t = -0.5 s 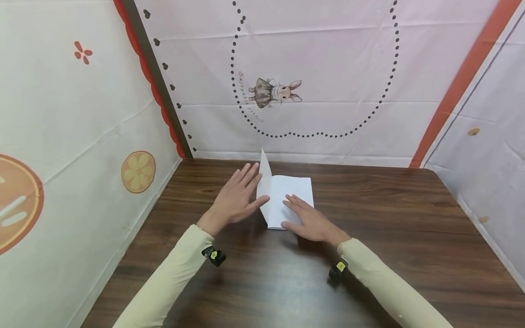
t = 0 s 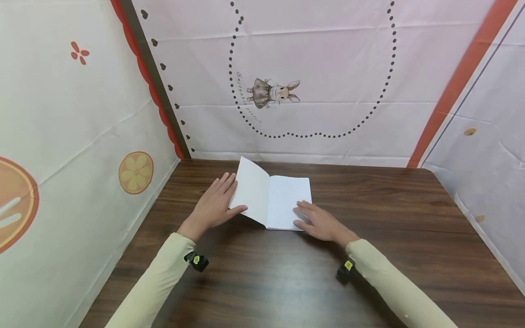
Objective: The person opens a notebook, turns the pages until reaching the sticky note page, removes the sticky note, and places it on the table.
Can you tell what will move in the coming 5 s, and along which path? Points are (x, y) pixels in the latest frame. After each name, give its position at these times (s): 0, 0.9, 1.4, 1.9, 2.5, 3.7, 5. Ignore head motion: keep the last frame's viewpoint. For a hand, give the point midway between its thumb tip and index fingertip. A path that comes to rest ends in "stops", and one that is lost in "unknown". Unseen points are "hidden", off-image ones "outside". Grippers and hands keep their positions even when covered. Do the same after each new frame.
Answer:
left hand: (237, 195) (235, 217) unknown
right hand: (292, 217) (300, 220) stops

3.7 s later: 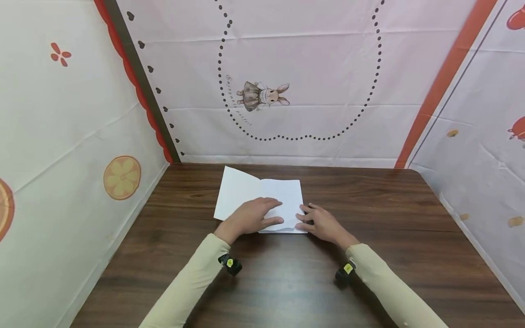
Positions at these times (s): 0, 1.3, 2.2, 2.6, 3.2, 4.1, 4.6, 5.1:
left hand: (279, 212) (288, 217) (250, 199) (232, 207) (222, 220) (228, 223) (227, 223) unknown

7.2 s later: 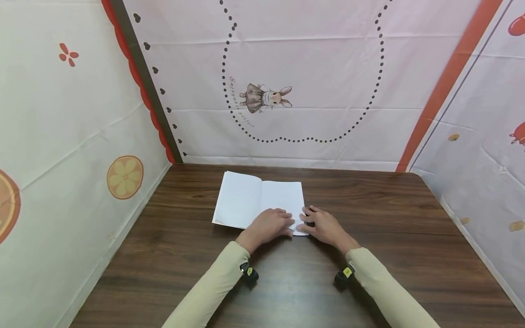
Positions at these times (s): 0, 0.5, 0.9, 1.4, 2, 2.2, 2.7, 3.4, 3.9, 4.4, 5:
left hand: (291, 229) (286, 219) (280, 209) (246, 205) (224, 217) (222, 219) (224, 217) (227, 224) stops

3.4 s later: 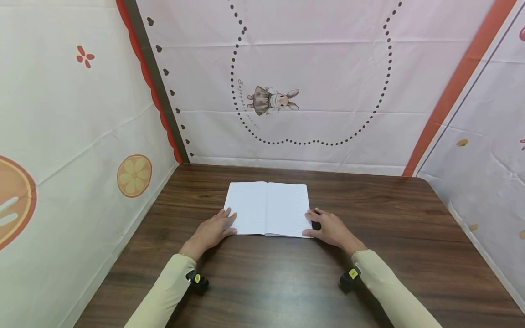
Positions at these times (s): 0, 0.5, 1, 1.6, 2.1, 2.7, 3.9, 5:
left hand: (233, 223) (232, 224) (233, 224) (233, 223) (241, 213) (285, 208) (292, 225) (265, 202)

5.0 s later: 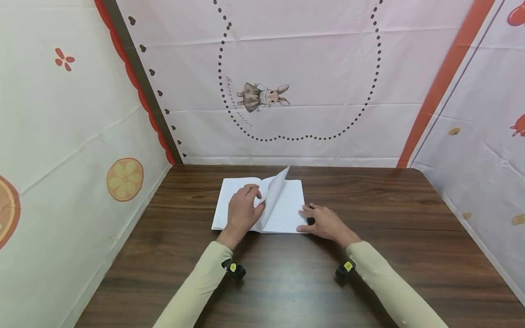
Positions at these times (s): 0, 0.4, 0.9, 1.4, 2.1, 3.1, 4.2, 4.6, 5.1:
left hand: (258, 200) (240, 203) (228, 209) (223, 219) (229, 210) (229, 221) (230, 222) (236, 213) (273, 214)

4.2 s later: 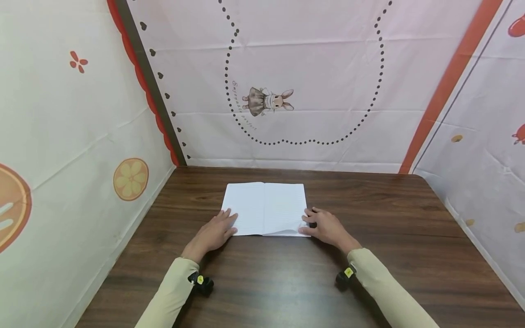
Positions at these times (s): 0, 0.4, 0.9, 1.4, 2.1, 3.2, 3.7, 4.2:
left hand: (233, 223) (239, 214) (276, 216) (295, 228) (297, 230) (287, 205) (265, 194) (226, 204)

